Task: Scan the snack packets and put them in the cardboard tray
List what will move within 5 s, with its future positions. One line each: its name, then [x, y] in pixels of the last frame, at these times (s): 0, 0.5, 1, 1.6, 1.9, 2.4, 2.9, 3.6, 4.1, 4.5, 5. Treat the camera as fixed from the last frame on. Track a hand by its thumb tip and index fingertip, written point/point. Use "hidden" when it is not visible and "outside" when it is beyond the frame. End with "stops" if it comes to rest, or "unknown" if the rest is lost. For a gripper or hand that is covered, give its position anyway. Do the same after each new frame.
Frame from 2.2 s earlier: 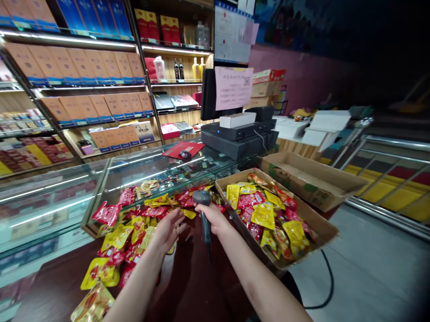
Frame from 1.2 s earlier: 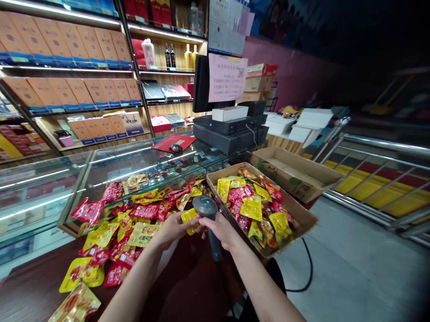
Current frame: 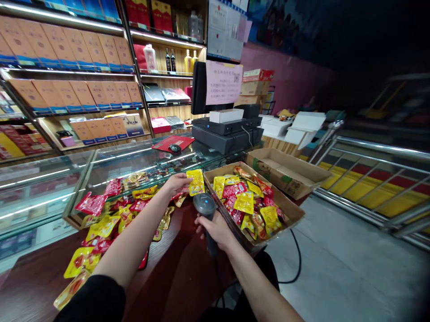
dark gray barcode scanner: [208, 220] [207, 222] [219, 207] [287, 214] [262, 208] [194, 202] [198, 204] [205, 215] [199, 226] [199, 225] [203, 217]
yellow snack packet: [196, 182] [198, 185] [198, 188] [252, 225] stops
red snack packet: hidden hidden hidden hidden hidden [178, 190] [185, 200] [188, 204] [188, 185] stops
left hand: [196, 179]/[188, 178] [199, 182]/[190, 182] [198, 183]/[192, 184] [253, 191]/[248, 188] [226, 190]/[223, 188] [172, 183]/[174, 183] [183, 199]/[182, 197] [191, 204]/[187, 203] [189, 184]/[185, 182] stops
right hand: [198, 218]/[197, 220] [197, 218]/[198, 222] [208, 204]/[208, 200] [274, 206]/[273, 200] [250, 201]/[250, 194] [186, 199]/[185, 196] [190, 198]/[191, 198] [195, 211]/[194, 208] [187, 223]/[190, 224] [187, 221]/[190, 222] [193, 212]/[194, 206]

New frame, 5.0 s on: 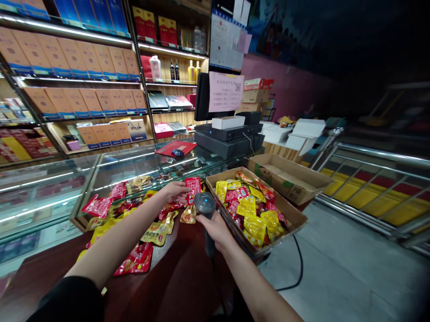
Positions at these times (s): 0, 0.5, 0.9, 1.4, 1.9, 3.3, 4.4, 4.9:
dark gray barcode scanner: [207, 220] [253, 183] [243, 195] [204, 213] [199, 212] [212, 220] [270, 187] [219, 199]
red snack packet: [193, 190] [231, 173] [233, 178] [235, 184] [235, 184] [235, 184] hidden hidden
gold snack packet: [189, 215] [189, 215] [189, 215] [189, 213] [188, 207] [196, 188] [246, 177] hidden
left hand: [194, 188]/[189, 187] [229, 168]/[230, 169] [225, 175]/[222, 175] [189, 202]/[188, 198] [191, 206]/[188, 201] [199, 185]/[196, 183] [241, 176]/[238, 174] [200, 182]/[198, 181]
right hand: [197, 215]/[197, 210] [244, 177]/[243, 175] [234, 187]/[232, 185] [196, 209]/[196, 207] [192, 209]/[190, 205] [203, 220]/[203, 221] [258, 181]/[257, 177] [212, 193]/[211, 189]

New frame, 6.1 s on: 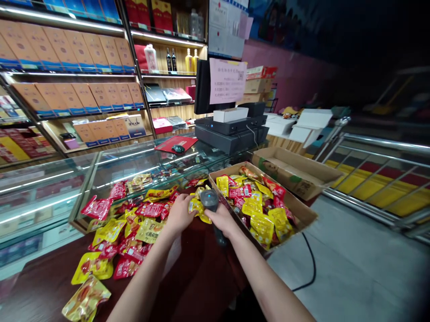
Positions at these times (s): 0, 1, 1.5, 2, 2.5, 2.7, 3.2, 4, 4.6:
dark gray barcode scanner: [213, 213] [209, 224] [210, 224] [242, 193] [272, 188] [243, 201] [219, 222] [211, 238] [209, 236]
yellow snack packet: [198, 208] [197, 187] [198, 187] [223, 180] [260, 204] hidden hidden hidden hidden
red snack packet: [218, 205] [218, 205] [218, 205] [218, 205] [218, 205] [218, 205] [208, 206] [198, 194] [199, 193]
left hand: [196, 211]/[196, 200] [202, 189]/[199, 185] [204, 188]/[201, 184] [225, 179]/[223, 179] [233, 172]/[228, 171] [213, 181]/[210, 184] [207, 213]/[205, 211] [200, 196]/[197, 194] [202, 197]/[199, 195]
right hand: [204, 212]/[201, 205] [198, 223]/[201, 226] [200, 222]/[202, 225] [233, 189]/[231, 183] [264, 180]/[260, 174] [235, 195]/[232, 188] [211, 215]/[210, 211] [199, 234]/[202, 237] [198, 233]/[200, 236]

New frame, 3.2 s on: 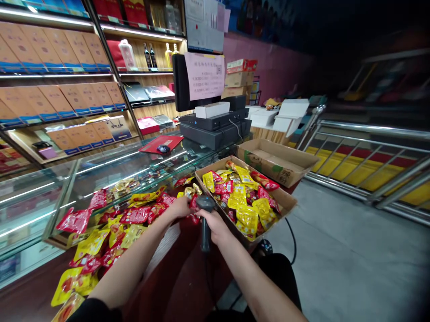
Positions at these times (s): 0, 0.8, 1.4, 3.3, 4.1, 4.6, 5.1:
dark gray barcode scanner: [206, 219] [196, 237] [194, 236] [209, 188] [193, 215] [202, 221] [197, 215]
red snack packet: [194, 205] [181, 194] [182, 193] hidden hidden hidden hidden
red snack packet: hidden hidden hidden [169, 205] [174, 213] [187, 224] [181, 215]
left hand: [195, 211]/[193, 210] [186, 196]/[183, 194] [187, 197]/[185, 194] [172, 183]/[172, 182] [178, 219]/[178, 212] [182, 223]/[181, 204] [184, 215]/[183, 213]
right hand: [196, 213]/[196, 210] [184, 234]/[187, 238] [182, 234]/[185, 236] [200, 182]/[201, 180] [184, 213]/[184, 212] [192, 219]/[191, 217] [188, 218]/[185, 211]

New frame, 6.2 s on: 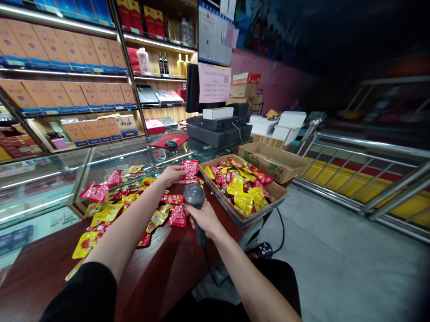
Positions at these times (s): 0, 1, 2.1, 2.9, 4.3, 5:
dark gray barcode scanner: [197, 209] hidden [244, 175] [206, 198] [192, 199] [194, 199]
red snack packet: [191, 171] [195, 176] [227, 172] hidden hidden hidden
yellow snack packet: [198, 200] [198, 200] [198, 200] [195, 196] [185, 172] [185, 172]
left hand: [191, 172]/[187, 172] [194, 177]/[192, 178] [201, 164]/[206, 169] [186, 188]/[188, 190] [184, 171]/[181, 170] [184, 170]/[181, 170]

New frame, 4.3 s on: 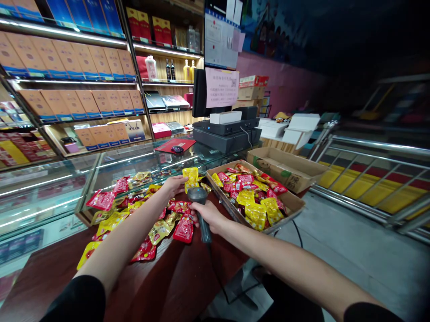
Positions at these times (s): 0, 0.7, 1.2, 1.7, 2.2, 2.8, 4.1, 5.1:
dark gray barcode scanner: [200, 210] [202, 211] [214, 190] [256, 169] [234, 189] [206, 215] [206, 214] [202, 221]
yellow snack packet: [191, 179] [192, 179] [197, 179] [234, 169] hidden hidden hidden hidden
red snack packet: [184, 229] [184, 229] [184, 229] [184, 229] [184, 229] [184, 229] [192, 196] [189, 183]
left hand: [190, 179]/[188, 178] [191, 178]/[188, 177] [197, 179]/[196, 177] [234, 160]/[238, 163] [222, 165]/[223, 167] [185, 206]/[185, 207] [191, 197]/[192, 199] [191, 183]/[186, 183]
right hand: [189, 206]/[193, 210] [191, 207]/[194, 210] [206, 187]/[207, 186] [248, 163]/[250, 164] unknown

